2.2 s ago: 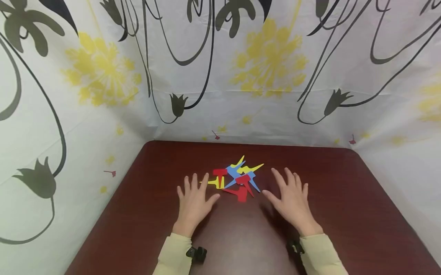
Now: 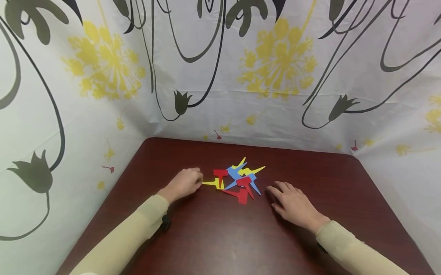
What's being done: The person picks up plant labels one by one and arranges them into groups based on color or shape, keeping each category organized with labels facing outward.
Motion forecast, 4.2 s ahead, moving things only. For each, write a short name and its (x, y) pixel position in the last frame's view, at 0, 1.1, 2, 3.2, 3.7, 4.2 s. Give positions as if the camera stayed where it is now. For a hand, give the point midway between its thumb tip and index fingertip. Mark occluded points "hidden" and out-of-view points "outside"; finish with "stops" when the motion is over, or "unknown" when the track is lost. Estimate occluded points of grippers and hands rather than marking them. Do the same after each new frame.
yellow plant label: (214, 183) (188, 177) (165, 177) (161, 191) stops
left hand: (205, 184) (181, 179) (154, 184) (156, 206) (155, 210) (156, 212)
right hand: (274, 197) (274, 192) (265, 171) (253, 162) (251, 160) (249, 159)

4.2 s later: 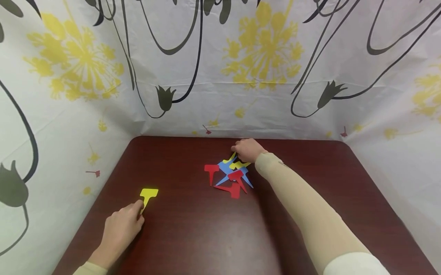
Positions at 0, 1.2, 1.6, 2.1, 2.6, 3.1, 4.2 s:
yellow plant label: (230, 159) (229, 160) (228, 158) (229, 155) (229, 152) (229, 148) (207, 160)
blue plant label: (225, 165) (223, 159) (222, 156) (222, 156) (217, 150) stops
left hand: (144, 214) (151, 203) stops
right hand: (240, 153) (245, 154) (246, 155) (247, 154) (246, 150) (238, 146) (217, 158)

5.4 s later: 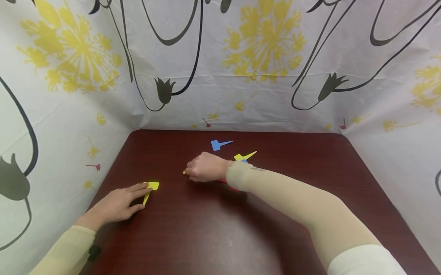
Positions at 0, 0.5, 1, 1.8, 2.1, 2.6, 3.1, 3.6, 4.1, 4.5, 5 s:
yellow plant label: (185, 173) (175, 180) (171, 183) (168, 186) (167, 185) (165, 185) (166, 187) (165, 187) (165, 186) (165, 187) (171, 186)
right hand: (193, 176) (184, 186) (178, 192) (172, 200) (171, 199) (169, 200) (173, 197) (173, 196) (174, 196) (176, 193) (190, 177)

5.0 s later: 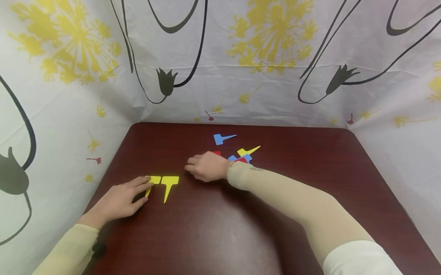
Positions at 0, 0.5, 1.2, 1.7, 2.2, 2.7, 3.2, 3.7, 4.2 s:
left hand: (154, 191) (164, 189) (174, 191) stops
right hand: (193, 172) (220, 160) (250, 152) (256, 152) (259, 154) (262, 152) (265, 148) (260, 149) (253, 150)

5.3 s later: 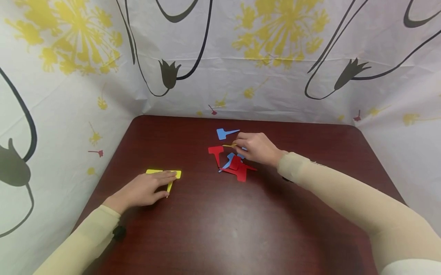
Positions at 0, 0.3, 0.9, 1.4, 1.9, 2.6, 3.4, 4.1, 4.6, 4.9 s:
yellow plant label: (230, 146) (226, 149) (213, 156) (202, 167) (195, 174) (190, 175) (186, 177) (191, 177) stops
right hand: (239, 149) (234, 152) (222, 159) (211, 169) (203, 180) (196, 184) (195, 186) (203, 172) (220, 153) (222, 153)

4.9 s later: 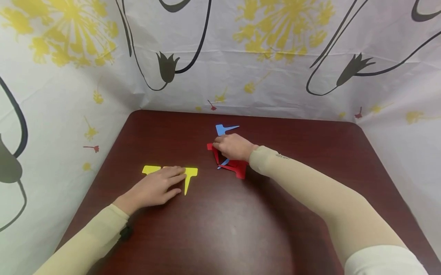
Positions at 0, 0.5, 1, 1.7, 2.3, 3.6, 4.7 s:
red plant label: (212, 148) (212, 148) (210, 146) (211, 148) (214, 148) (209, 167) (203, 174)
right hand: (221, 150) (223, 151) (219, 149) (220, 149) (220, 150) (212, 169) (210, 175)

